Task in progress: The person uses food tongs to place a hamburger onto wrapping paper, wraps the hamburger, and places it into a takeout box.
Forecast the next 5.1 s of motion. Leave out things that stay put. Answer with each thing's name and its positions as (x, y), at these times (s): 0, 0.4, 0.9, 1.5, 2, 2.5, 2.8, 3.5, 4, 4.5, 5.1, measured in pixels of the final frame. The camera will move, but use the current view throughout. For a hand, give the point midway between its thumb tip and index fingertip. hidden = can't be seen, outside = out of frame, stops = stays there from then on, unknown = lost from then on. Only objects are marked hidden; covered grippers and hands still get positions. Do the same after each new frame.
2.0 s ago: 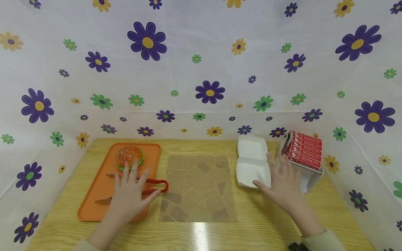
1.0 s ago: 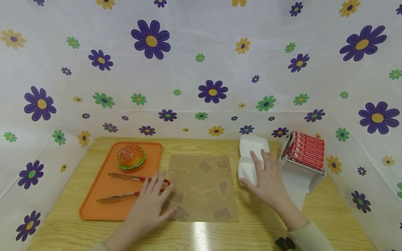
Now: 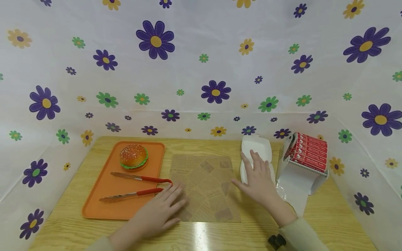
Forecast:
right hand: (236, 165) (227, 164) (215, 163) (201, 161) (187, 163) (174, 167) (167, 174) (159, 180) (156, 183) (159, 182) (162, 179)

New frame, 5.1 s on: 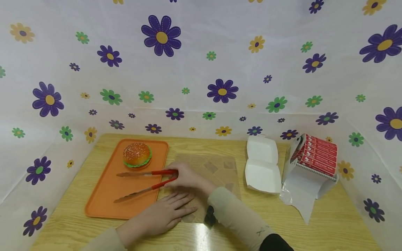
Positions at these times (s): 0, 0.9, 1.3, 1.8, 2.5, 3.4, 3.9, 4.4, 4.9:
red-handled metal tongs: (149, 181) (158, 157) (160, 155) (161, 154) (160, 154) (162, 153) (168, 151) (180, 149) (193, 150)
sesame bun hamburger: (137, 155) (137, 155) (137, 155) (137, 155) (138, 155) (140, 155) (146, 152) (157, 149) (171, 149)
right hand: (165, 178) (174, 158) (176, 156) (176, 154) (175, 156) (178, 156) (185, 153) (196, 152) (209, 153)

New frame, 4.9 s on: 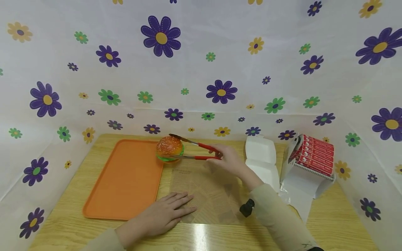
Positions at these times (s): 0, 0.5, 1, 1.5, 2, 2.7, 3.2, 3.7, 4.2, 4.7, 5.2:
red-handled metal tongs: (192, 151) (209, 155) (222, 165) (226, 174) (230, 179) (232, 183) (233, 183) (237, 175) (228, 162) (211, 150) (190, 143)
sesame bun hamburger: (170, 149) (185, 153) (197, 163) (201, 172) (204, 176) (206, 179) stops
right hand: (208, 153) (226, 158) (239, 168) (243, 177) (246, 183) (248, 187) (249, 187) (251, 180) (243, 167) (226, 154) (204, 144)

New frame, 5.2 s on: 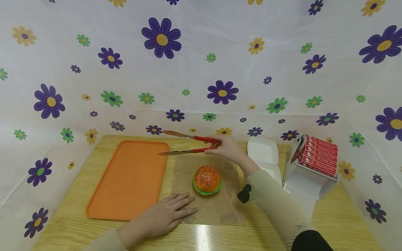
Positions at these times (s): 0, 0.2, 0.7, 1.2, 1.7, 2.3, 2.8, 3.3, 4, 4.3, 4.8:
red-handled metal tongs: (192, 144) (184, 144) (172, 151) (171, 154) (167, 156) (161, 155) (154, 156) (151, 157) stops
right hand: (206, 145) (197, 144) (187, 149) (186, 152) (186, 152) (184, 152) (180, 154) (178, 156) (184, 151) (185, 152) (183, 154)

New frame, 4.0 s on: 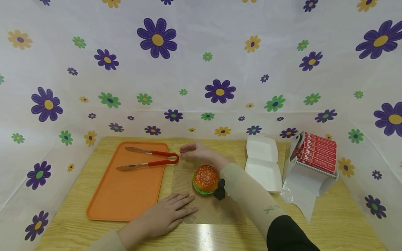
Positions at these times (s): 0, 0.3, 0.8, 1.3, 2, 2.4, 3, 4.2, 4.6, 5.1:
right hand: (183, 151) (184, 152) (182, 154) (180, 155) (185, 150) (188, 150) (201, 148) (221, 148) (219, 151) (207, 155)

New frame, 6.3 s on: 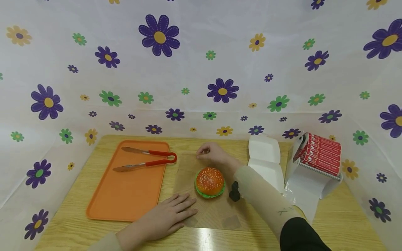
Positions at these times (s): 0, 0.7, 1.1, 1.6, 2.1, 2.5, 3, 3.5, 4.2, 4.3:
left hand: (194, 215) (194, 216) (192, 216) (191, 216) (192, 216) (192, 216) (192, 216) (194, 214) (208, 192) (209, 189)
right hand: (198, 156) (200, 155) (205, 158) (210, 163) (212, 168) (214, 168) (216, 176) (217, 182) stops

